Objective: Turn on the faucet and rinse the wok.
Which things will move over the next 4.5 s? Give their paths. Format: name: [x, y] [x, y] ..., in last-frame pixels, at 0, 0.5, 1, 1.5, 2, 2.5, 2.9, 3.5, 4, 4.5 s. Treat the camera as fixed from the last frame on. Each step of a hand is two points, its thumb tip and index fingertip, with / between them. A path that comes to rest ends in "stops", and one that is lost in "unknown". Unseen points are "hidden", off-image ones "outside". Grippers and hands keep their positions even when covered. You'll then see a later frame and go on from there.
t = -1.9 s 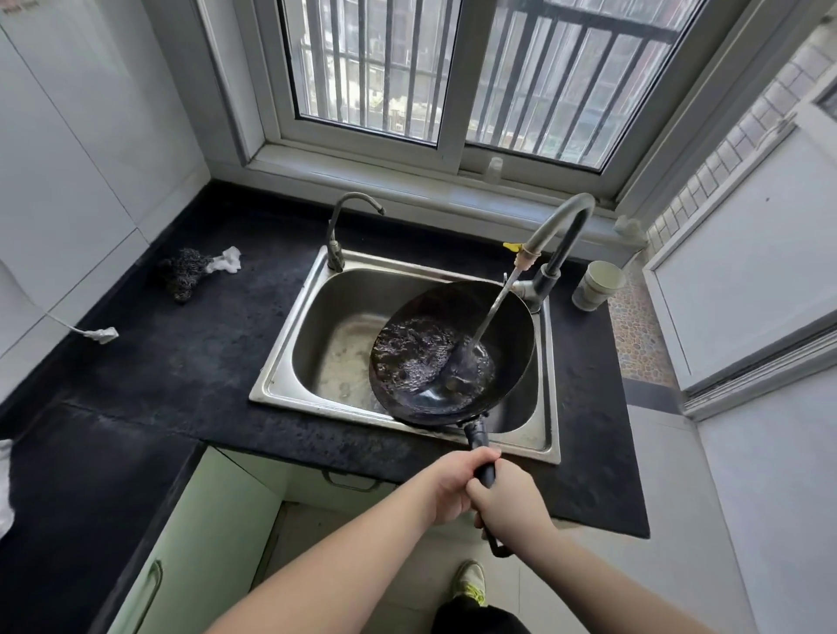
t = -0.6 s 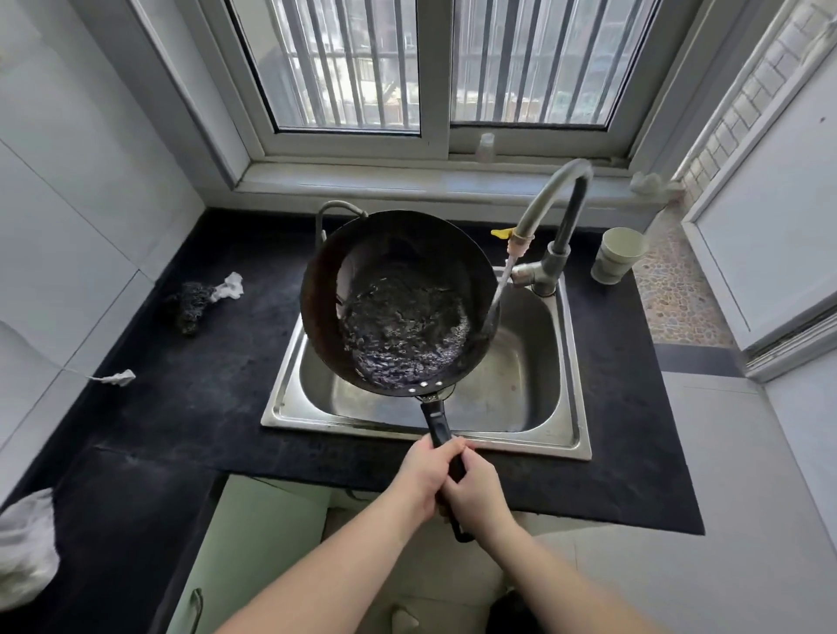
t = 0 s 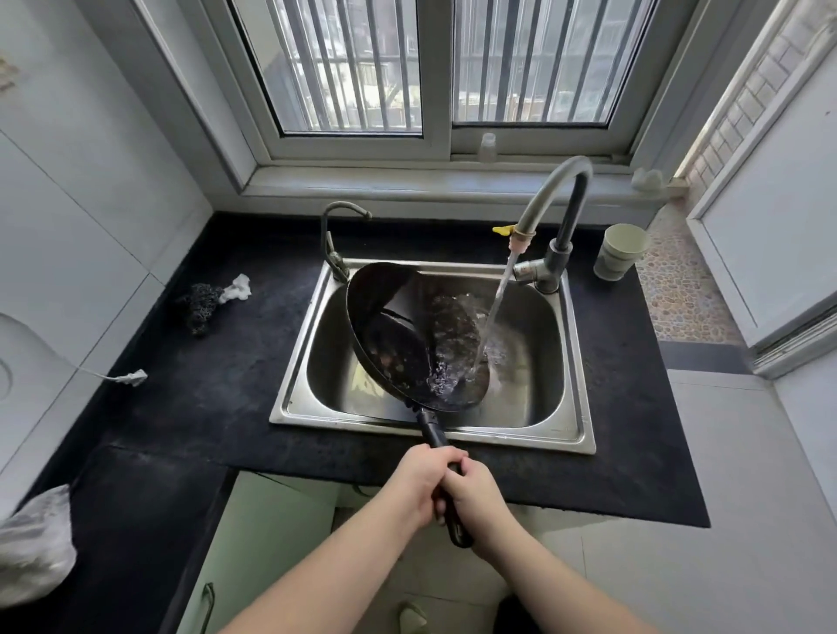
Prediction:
black wok: [416, 340] [408, 329] [390, 329] [368, 331] [397, 362] [436, 378] [466, 383] [455, 403] [450, 402] [481, 392]
left hand: [461, 454]/[459, 457] [440, 404]/[447, 427] [417, 379]/[434, 412] [399, 379]/[423, 385] [409, 377]/[446, 413] [489, 420]/[481, 441] [509, 426]/[505, 441] [517, 459]/[515, 480] [503, 482]/[501, 496] [533, 492]/[519, 506]
right hand: [431, 471]/[423, 472] [426, 430]/[435, 435] unknown

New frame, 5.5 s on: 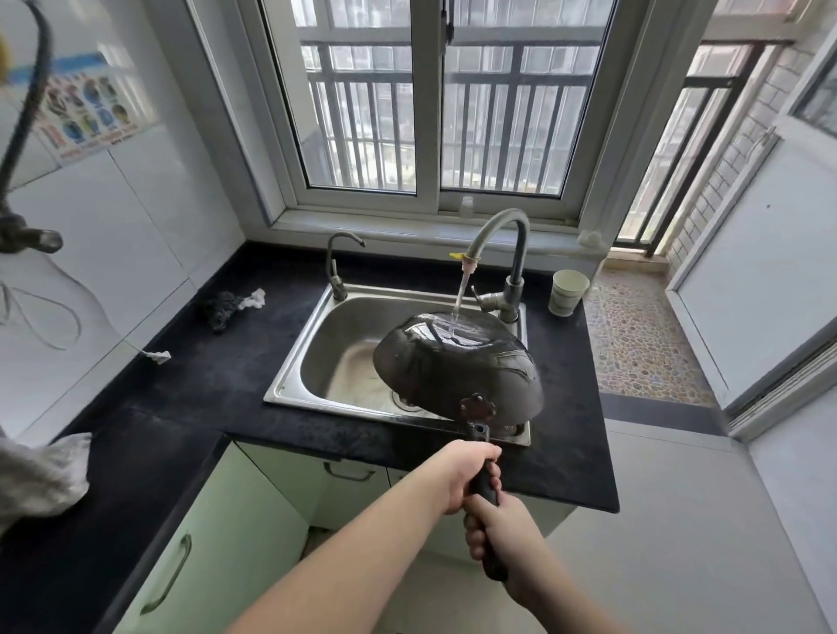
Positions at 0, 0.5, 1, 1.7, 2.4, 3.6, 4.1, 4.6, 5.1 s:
black wok: [459, 369] [483, 370] [487, 367] [462, 364] [393, 358] [417, 311] [416, 319] [436, 331] [439, 348]
left hand: [497, 456]/[492, 464] [518, 453]/[505, 466] [523, 449]/[508, 462] [492, 438]/[477, 446] [432, 408]/[425, 416] [430, 338]/[426, 363] [419, 339]/[415, 350] [442, 356]/[438, 365] [455, 372]/[464, 375]
right hand: [468, 508]/[469, 510] [494, 522]/[491, 521] [505, 517]/[497, 513] [469, 495]/[463, 498] [401, 447]/[403, 441] unknown

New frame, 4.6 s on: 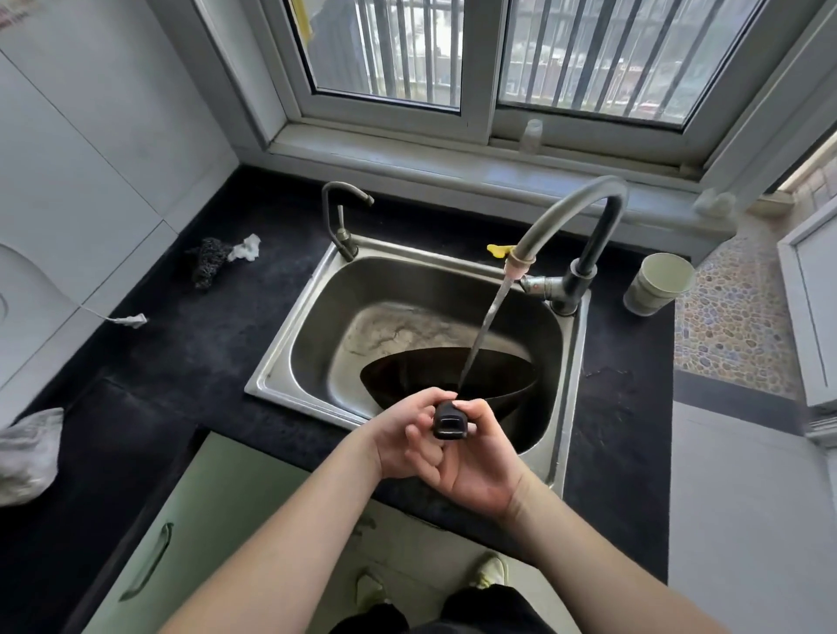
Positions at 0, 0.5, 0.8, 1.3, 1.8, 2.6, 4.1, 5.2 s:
black wok: [449, 376] [454, 383] [449, 376] [453, 379] [453, 384] [438, 394] [403, 360] [386, 374]
left hand: [457, 398]/[446, 424] [472, 422]/[483, 431] [448, 422]/[449, 426] [451, 439]/[446, 444] [442, 444]/[439, 451] [435, 454]/[440, 461] [384, 519]/[376, 521] [364, 565]/[363, 555]
right hand: [438, 412]/[416, 415] [551, 370]/[542, 393] [554, 300]/[532, 289] [514, 282]/[512, 281] [545, 280]/[534, 280] [489, 452]/[475, 460] [357, 450]/[355, 476] [350, 473]/[347, 507]

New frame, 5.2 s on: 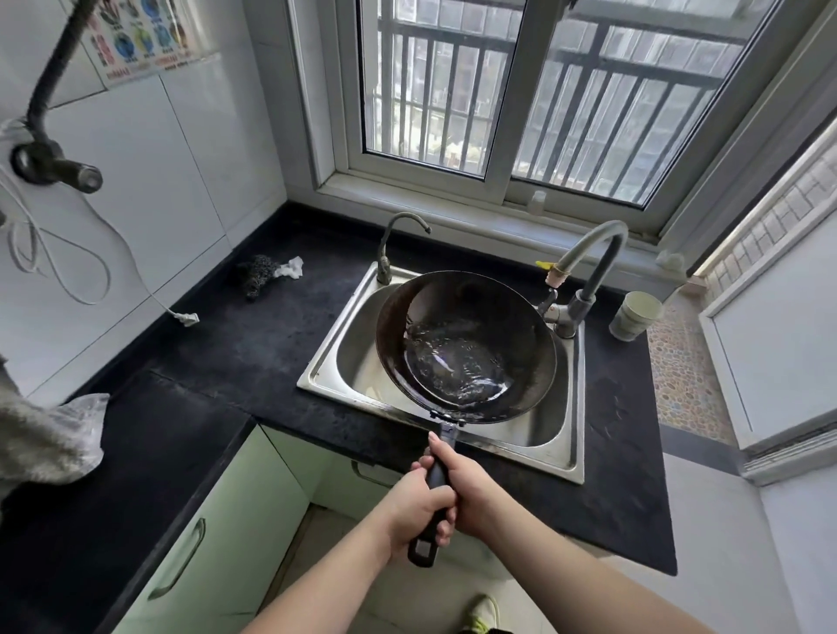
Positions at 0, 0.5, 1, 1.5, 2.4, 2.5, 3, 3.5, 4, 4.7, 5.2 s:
black wok: [466, 348] [456, 347] [455, 328] [464, 307] [454, 296] [452, 297] [449, 305] [439, 305] [446, 308] [447, 324] [444, 316]
left hand: [452, 503]/[450, 496] [424, 508]/[426, 505] [429, 504]/[432, 506] [449, 495]/[452, 493] [432, 454]/[430, 457] [426, 454]/[423, 450] [399, 450]/[394, 435] [388, 457]/[383, 464] [386, 465]/[381, 474] [396, 484]/[385, 497] [410, 496]/[394, 508]
right hand: [427, 435]/[429, 460] [404, 443]/[416, 464] [404, 436]/[418, 459] [419, 428]/[431, 448] [403, 406]/[418, 423] [397, 410]/[413, 424] [373, 397]/[388, 416] [367, 395]/[382, 419] [366, 391]/[372, 411] [374, 423]/[384, 426] [379, 426]/[392, 426]

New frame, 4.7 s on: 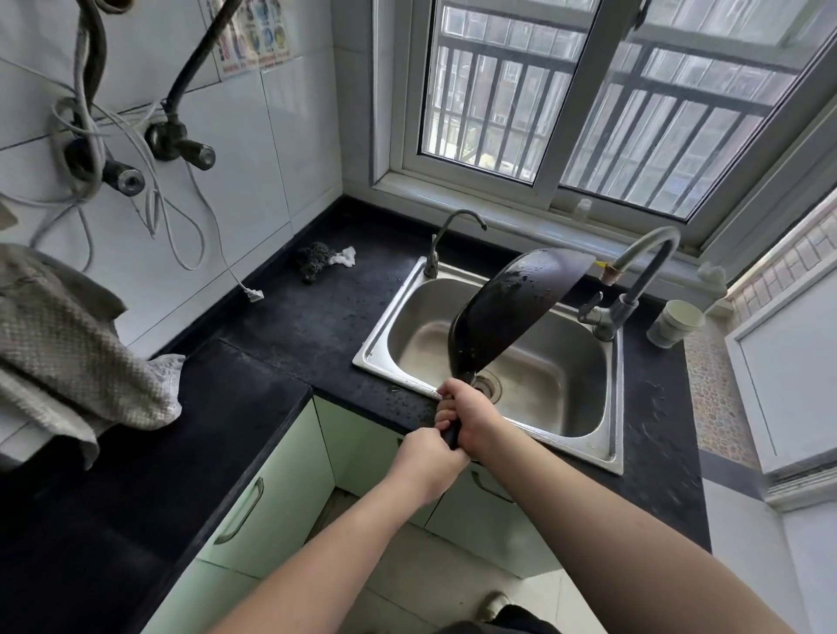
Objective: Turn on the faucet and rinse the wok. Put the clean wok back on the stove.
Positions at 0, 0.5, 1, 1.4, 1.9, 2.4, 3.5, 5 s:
black wok: [514, 307] [516, 298] [537, 288] [599, 275] [612, 269] [542, 287] hidden hidden
left hand: [460, 449]/[450, 460] [477, 458]/[463, 467] [486, 445]/[474, 447] [559, 436]/[544, 439] [570, 447]/[565, 460] [533, 542]/[545, 560] unknown
right hand: [437, 395]/[449, 397] [444, 397]/[458, 397] [454, 378]/[467, 388] [507, 363]/[525, 373] [517, 378]/[541, 385] [459, 451]/[493, 470] unknown

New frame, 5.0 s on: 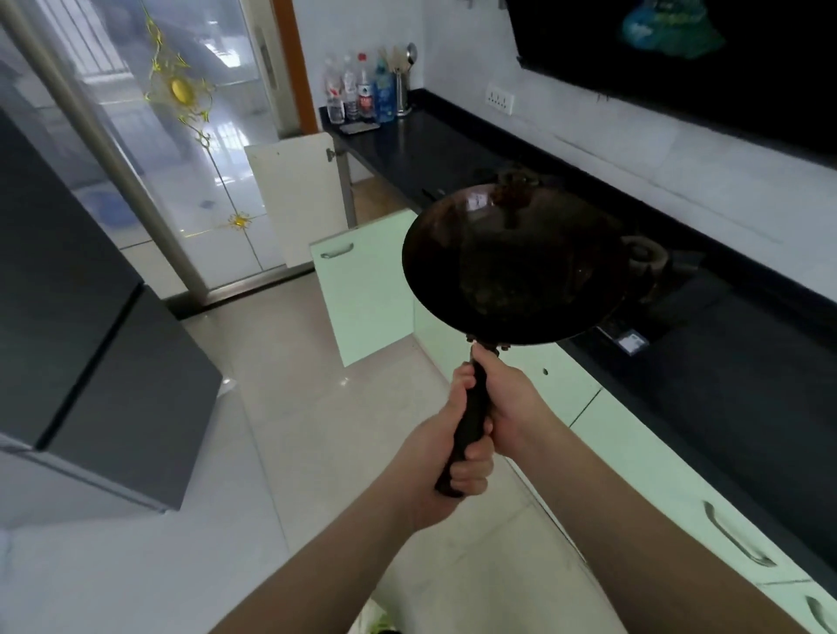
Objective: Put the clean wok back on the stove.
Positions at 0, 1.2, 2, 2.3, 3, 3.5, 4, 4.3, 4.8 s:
black wok: [515, 264] [366, 120] [358, 98] [374, 96] [429, 96] [439, 102] [440, 107] [440, 109] [443, 116]
left hand: [464, 374]/[487, 430] [355, 198]/[355, 207] [337, 150]/[331, 156] [350, 142]/[343, 147] [401, 129]/[396, 133] [408, 132]/[405, 135] [411, 136]/[407, 140] [410, 139]/[406, 142] [406, 146]/[402, 155]
right hand: [471, 346]/[468, 371] [352, 183]/[351, 192] [346, 146]/[342, 154] [362, 141]/[356, 144] [409, 133]/[403, 133] [417, 136]/[410, 136] [420, 138]/[413, 138] [419, 140]/[412, 140] [417, 147]/[408, 148]

